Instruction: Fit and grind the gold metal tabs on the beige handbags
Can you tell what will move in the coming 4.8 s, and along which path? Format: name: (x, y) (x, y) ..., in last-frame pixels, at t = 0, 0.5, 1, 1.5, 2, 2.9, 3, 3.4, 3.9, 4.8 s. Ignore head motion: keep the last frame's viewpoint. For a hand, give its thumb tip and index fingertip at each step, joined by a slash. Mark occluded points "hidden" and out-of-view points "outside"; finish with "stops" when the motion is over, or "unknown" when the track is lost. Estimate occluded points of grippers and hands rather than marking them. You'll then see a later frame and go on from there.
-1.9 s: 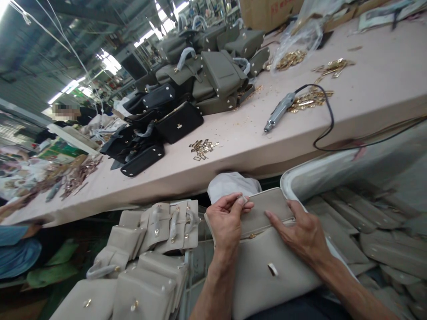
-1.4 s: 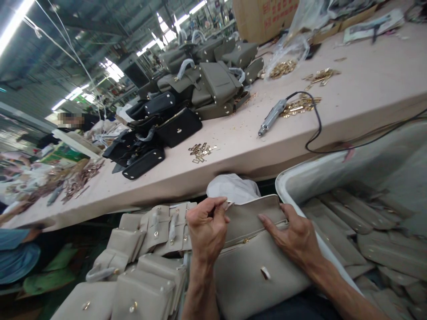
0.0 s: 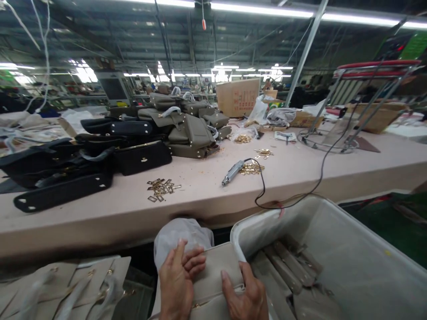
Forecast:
beige handbag: (208, 307) (208, 272) (209, 268) (205, 276) (205, 275) (205, 283) (204, 286) (197, 298) outside outside
gold metal tab: hidden hidden hidden hidden hidden (253, 167) (253, 166) (239, 175) (221, 187) (186, 260)
left hand: (188, 241)/(189, 242) (196, 241)/(193, 242) (196, 239)/(190, 240) (190, 243)/(186, 243) (186, 247)/(183, 247) (188, 246)/(185, 246) (188, 247)/(185, 246) (186, 248)/(184, 247) (184, 253)/(183, 250) (188, 260)/(189, 250)

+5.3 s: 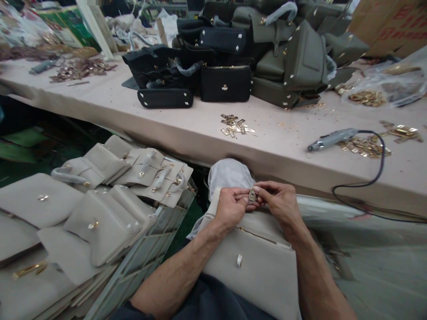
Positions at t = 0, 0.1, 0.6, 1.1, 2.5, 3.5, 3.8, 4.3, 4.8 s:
beige handbag: (248, 254) (248, 255) (248, 254) (249, 253) (249, 244) (249, 248) (249, 248) (249, 248) (245, 234)
gold metal tab: (252, 196) (253, 196) (252, 198) (252, 198) (260, 192) (259, 191) (259, 191) (259, 192) (255, 190)
left hand: (256, 199)/(258, 193) (255, 200)/(259, 194) (253, 200)/(257, 195) (253, 195)/(254, 192) (258, 184)/(260, 189) (259, 197)/(260, 195) (258, 195)/(258, 194) (264, 194)/(261, 200) (261, 189)/(259, 196)
right hand: (253, 187)/(253, 188) (254, 188)/(253, 188) (252, 191)/(252, 191) (251, 199)/(248, 197) (261, 183)/(258, 185) (262, 186)/(259, 188) (263, 185)/(259, 187) (262, 186)/(259, 189) (254, 182)/(255, 191)

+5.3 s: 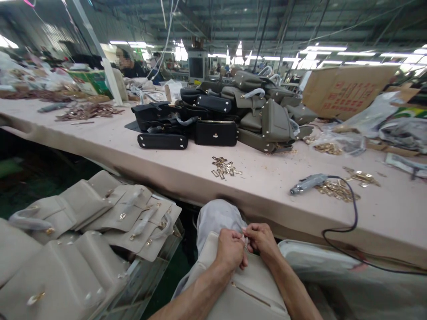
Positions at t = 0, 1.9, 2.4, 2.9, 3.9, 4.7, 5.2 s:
beige handbag: (237, 298) hidden outside outside outside outside (243, 305)

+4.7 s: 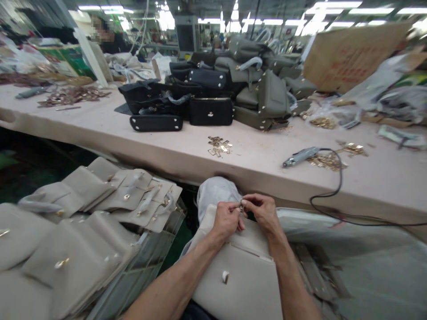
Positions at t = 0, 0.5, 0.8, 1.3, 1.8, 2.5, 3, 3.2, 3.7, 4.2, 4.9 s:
beige handbag: (234, 267) (236, 252) (235, 252) (232, 250) (238, 236) (243, 222) (244, 221) (244, 222) (245, 223) (245, 223) (241, 224)
gold metal tab: (242, 207) (241, 203) (240, 202) (241, 203) (238, 200) (240, 197) stops
grey corded rotary tool: (301, 156) (301, 156) (303, 156) (307, 156) (300, 146) (306, 144) stops
left hand: (243, 207)/(247, 214) (245, 203)/(244, 214) (246, 203)/(244, 213) (245, 203)/(245, 215) (242, 200)/(242, 212) (243, 197)/(243, 209) stops
right hand: (241, 201)/(241, 199) (296, 156)/(302, 158) unknown

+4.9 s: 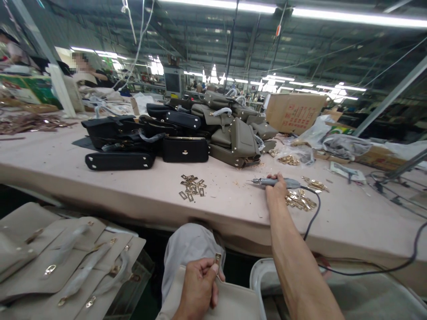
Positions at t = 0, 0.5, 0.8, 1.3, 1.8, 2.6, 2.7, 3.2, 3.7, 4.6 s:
beige handbag: (217, 311) outside outside outside outside outside outside outside outside outside
gold metal tab: (218, 259) (213, 263) (214, 263) (215, 264) (216, 263) (215, 263) (215, 263) (215, 264) (211, 266) (216, 268)
grey corded rotary tool: (278, 183) (279, 183) (280, 184) (283, 185) (282, 184) (282, 185) (282, 185) (283, 186) (285, 188) (251, 251)
left hand: (222, 259)/(224, 278) (219, 265)/(220, 282) (219, 265)/(220, 282) (218, 266)/(220, 282) (220, 264)/(221, 282) (218, 265)/(220, 282) (218, 266)/(220, 281) (218, 266)/(220, 282) (218, 263)/(221, 280) (216, 272)/(222, 286)

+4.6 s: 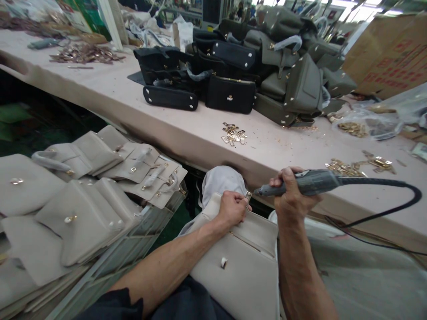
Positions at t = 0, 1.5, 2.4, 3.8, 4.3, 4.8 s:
beige handbag: (234, 256) (237, 240) (249, 212) (251, 215) stops
grey corded rotary tool: (300, 184) (327, 170) (331, 140) hidden (328, 145) (329, 144)
left hand: (248, 199)/(252, 208) (255, 198)/(251, 209) (255, 191)/(249, 202) stops
right hand: (284, 169)/(291, 171) (306, 163)/(308, 164) (335, 131)/(341, 138) unknown

